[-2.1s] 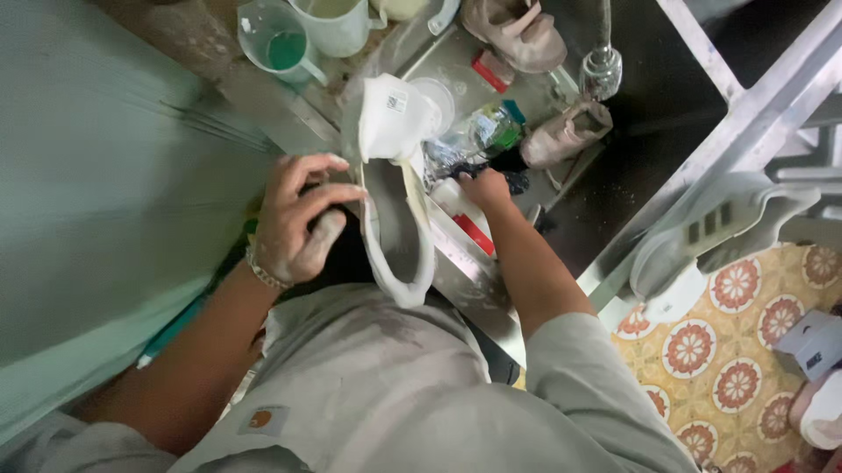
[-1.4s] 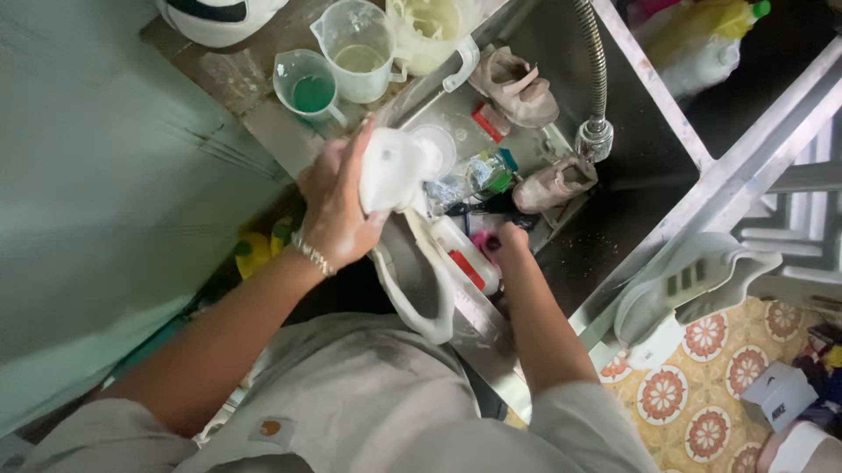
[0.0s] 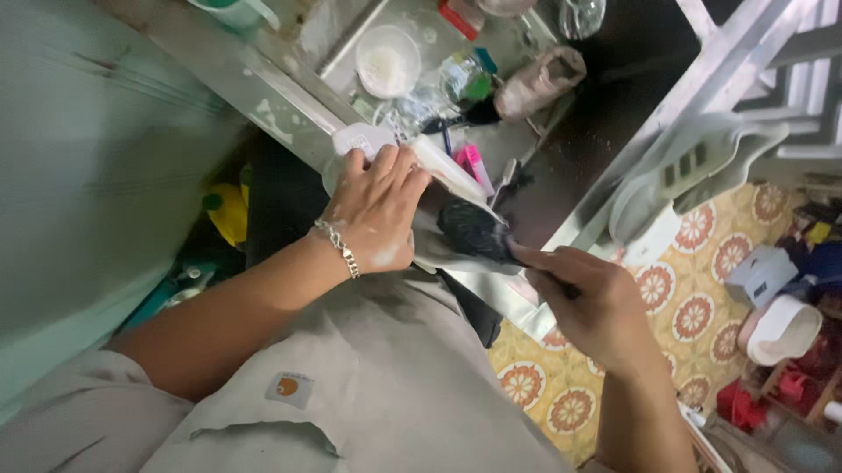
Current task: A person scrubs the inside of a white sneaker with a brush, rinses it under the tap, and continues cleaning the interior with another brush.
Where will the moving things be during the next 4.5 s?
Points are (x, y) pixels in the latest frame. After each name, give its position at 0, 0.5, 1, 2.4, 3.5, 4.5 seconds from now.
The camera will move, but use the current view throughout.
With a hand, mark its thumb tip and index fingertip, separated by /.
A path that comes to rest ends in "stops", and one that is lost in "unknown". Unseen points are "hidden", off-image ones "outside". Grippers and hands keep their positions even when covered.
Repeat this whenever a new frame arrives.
white sneaker with grey stripes: (424, 210) (417, 199) (441, 222) (424, 214) (427, 219) (445, 225)
black scrub brush: (480, 234) (438, 196) (473, 239) (429, 228) (443, 241) (506, 232)
left hand: (401, 228)/(417, 191) (395, 261)/(419, 159) (398, 215)/(428, 184) (393, 227)/(427, 182) (385, 245)/(424, 182) (420, 282)/(428, 181)
right hand: (531, 275)/(516, 259) (461, 219)/(461, 215) (517, 268)/(505, 269) (460, 248)/(436, 229) (494, 283)/(466, 267) (541, 269)/(515, 243)

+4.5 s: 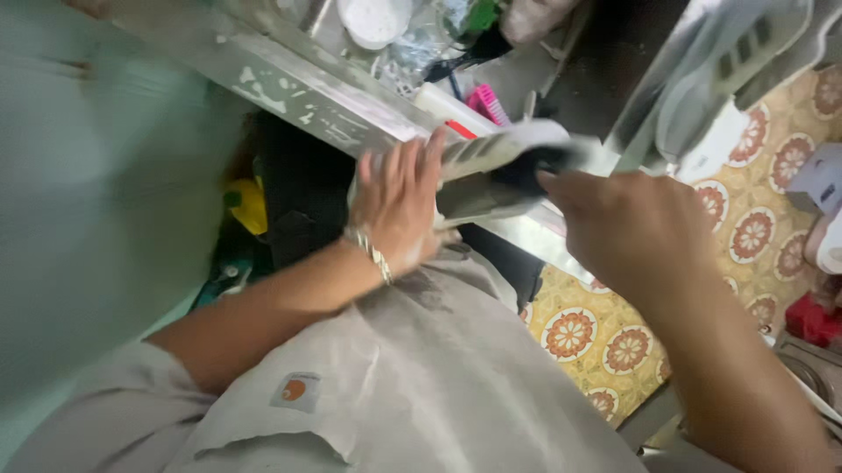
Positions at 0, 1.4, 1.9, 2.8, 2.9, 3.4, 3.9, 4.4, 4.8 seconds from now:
white sneaker with grey stripes: (467, 173) (475, 197) (465, 184) (477, 192) (468, 185) (469, 186) (477, 190) (464, 186) (455, 182)
black scrub brush: (537, 168) (485, 207) (443, 187) (481, 207) (458, 200) (448, 198) (489, 202) (453, 189) (434, 182)
left hand: (451, 240)/(440, 128) (419, 215)/(435, 147) (420, 208)/(433, 142) (414, 203)/(432, 139) stops
right hand: (583, 201)/(548, 178) (531, 242)/(521, 243) (483, 211)/(463, 207) (526, 228)/(509, 224) (495, 216)/(479, 213) (480, 216)/(467, 210) (533, 236)/(516, 225) (506, 216)/(473, 206) (481, 207)/(461, 202)

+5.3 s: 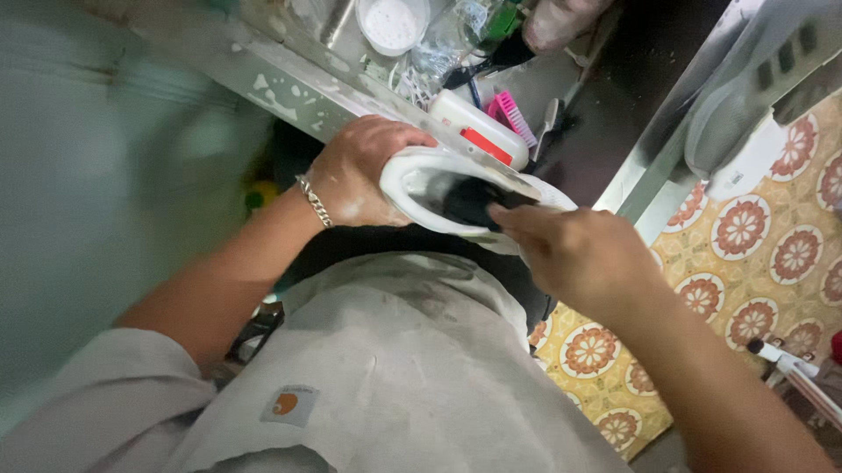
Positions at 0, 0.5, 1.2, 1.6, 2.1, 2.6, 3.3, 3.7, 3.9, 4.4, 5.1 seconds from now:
white sneaker with grey stripes: (471, 194) (458, 183) (470, 187) (477, 194) (465, 187) (467, 189) (469, 195) (490, 188) (495, 164) (464, 132) (520, 64)
black scrub brush: (480, 205) (437, 187) (448, 190) (487, 212) (451, 196) (461, 200) (489, 212) (585, 204) (580, 154) (618, 152) (576, 124)
left hand: (413, 213)/(431, 144) (417, 211)/(428, 141) (419, 211)/(430, 142) (416, 211)/(432, 142) (419, 201)/(432, 138) (415, 203)/(433, 139) (426, 205)/(440, 141) (436, 207)/(438, 141) (452, 211)/(449, 148) (439, 138)/(467, 131) (512, 91)/(494, 68)
right hand: (522, 227)/(503, 224) (477, 213)/(469, 212) (495, 226)/(467, 210) (528, 231)/(507, 224) (482, 210)/(470, 210) (500, 225)/(485, 223) (537, 221)/(501, 207) (573, 259)/(586, 232) (498, 187)/(521, 199) (519, 181)/(546, 201) (598, 170)/(583, 149)

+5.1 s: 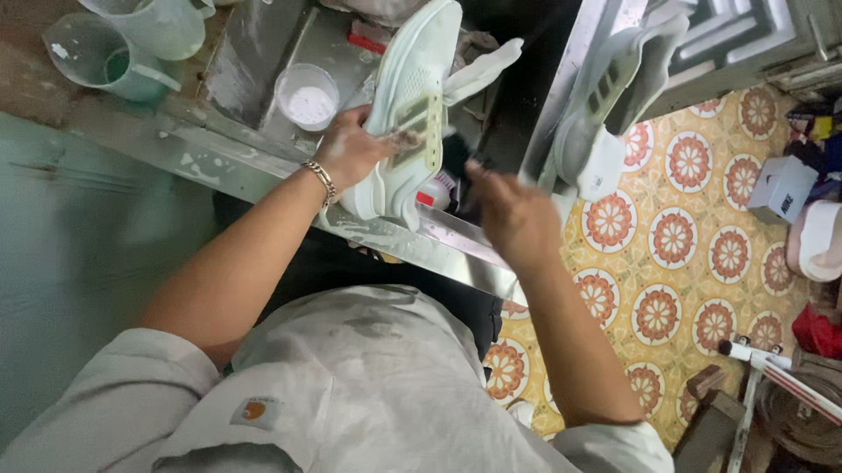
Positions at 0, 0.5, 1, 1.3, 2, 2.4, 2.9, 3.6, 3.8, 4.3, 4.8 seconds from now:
white sneaker with grey stripes: (410, 121) (391, 116) (391, 111) (379, 114) (437, 171) (427, 127) (433, 116) (455, 51) (471, 44) (499, 45) (488, 50)
black scrub brush: (459, 158) (422, 226) (440, 156) (472, 179) (502, 129) (517, 104) (506, 71) (503, 35) (528, 27) (552, 39) (541, 39)
left hand: (409, 141)/(393, 127) (411, 137)/(382, 118) (419, 119)/(379, 101) (383, 105)/(368, 103) (415, 137)/(397, 163) outside (412, 108)/(404, 91) (447, 65)/(441, 46) (480, 69)/(468, 48) (488, 42)/(471, 60) (488, 52)/(475, 48)
right hand: (486, 191)/(470, 176) (435, 244)/(430, 236) (456, 189)/(447, 189) (478, 221)/(477, 193) (469, 131)/(449, 136) (468, 112)/(475, 126) (450, 98)/(489, 114) (446, 54)/(463, 67) (470, 37)/(490, 62) (497, 41)/(511, 67) (497, 52)/(504, 78)

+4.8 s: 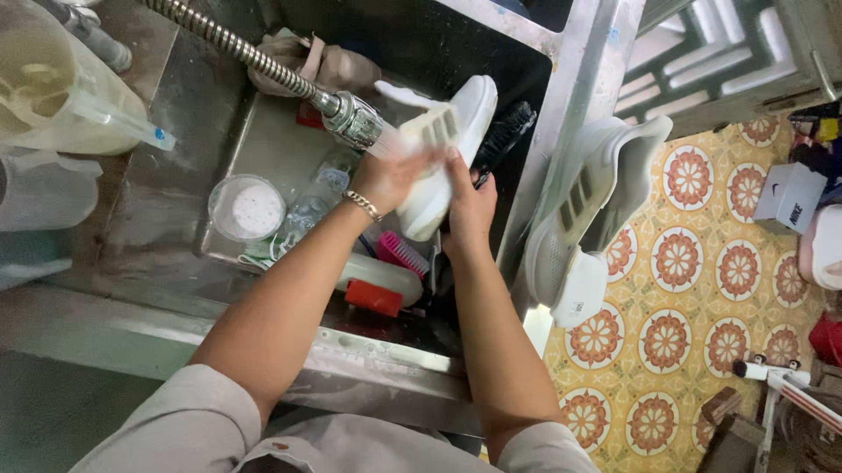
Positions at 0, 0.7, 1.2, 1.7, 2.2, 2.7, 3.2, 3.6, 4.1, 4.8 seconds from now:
white sneaker with grey stripes: (445, 151) (449, 152) (436, 145) (437, 149) (428, 141) (450, 146) (451, 149) (454, 145) (434, 156) (424, 165)
black scrub brush: (504, 137) (512, 142) (502, 137) (498, 140) (486, 134) (509, 149) (511, 144) (519, 140) (498, 147) (476, 159)
left hand: (443, 158)/(431, 146) (448, 147)/(446, 150) (441, 140)/(426, 145) (441, 126)/(417, 140) (427, 119)/(404, 135) (467, 137)/(447, 152) (460, 139)/(443, 156) (419, 135)/(372, 80) (352, 133)/(354, 90) (367, 123)/(374, 91)
right hand: (455, 153)/(466, 177) (463, 147)/(468, 165) (446, 143)/(454, 164) (440, 142)/(449, 165) (418, 156)/(438, 165) (450, 146)/(460, 165) (457, 148)/(469, 167) (464, 138)/(476, 157) (455, 161)/(450, 160) (456, 158)/(439, 151)

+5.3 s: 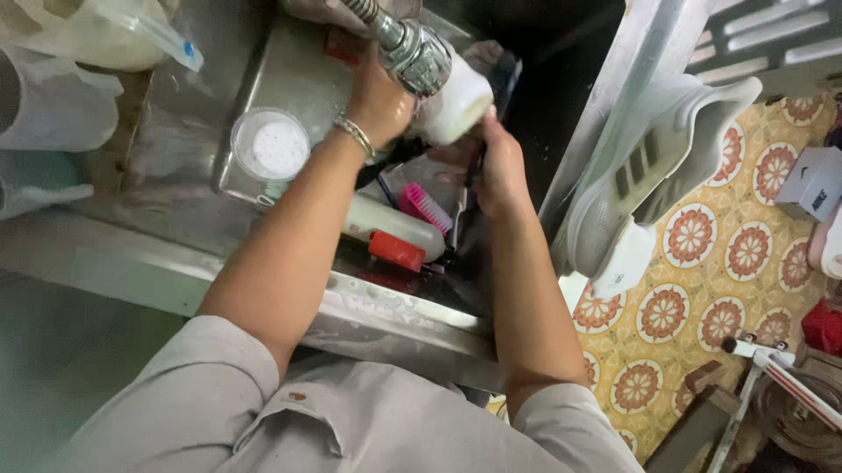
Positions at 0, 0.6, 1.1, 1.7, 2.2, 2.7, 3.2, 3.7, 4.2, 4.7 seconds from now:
white sneaker with grey stripes: (451, 95) (443, 135) (419, 247) (451, 264) (448, 264) (450, 258) (450, 260) (436, 127) (447, 121) (462, 115)
black scrub brush: (497, 95) (438, 101) (393, 106) (393, 106) (393, 106) (393, 106) (393, 106) hidden hidden hidden
small white-handled brush: hidden hidden (522, 184) (491, 287) (482, 302) (484, 293) (477, 276) (501, 201) (477, 189) (517, 132)
left hand: (420, 71)/(412, 46) (426, 152)/(437, 131) (421, 242)/(428, 258) (431, 296)/(452, 293) (427, 304)/(447, 287) (424, 296)/(445, 279) (427, 293)/(447, 281) (409, 113)/(419, 112) (451, 90)/(450, 78) (432, 114)/(412, 140)
right hand: (487, 108)/(454, 118) (439, 200)/(442, 206) (510, 207)/(524, 193) (492, 310)/(508, 299) (485, 319)/(498, 310) (489, 312)/(502, 302) (482, 291)/(496, 283) (463, 199)/(466, 206) (500, 148)/(453, 167) (470, 121)/(471, 117)

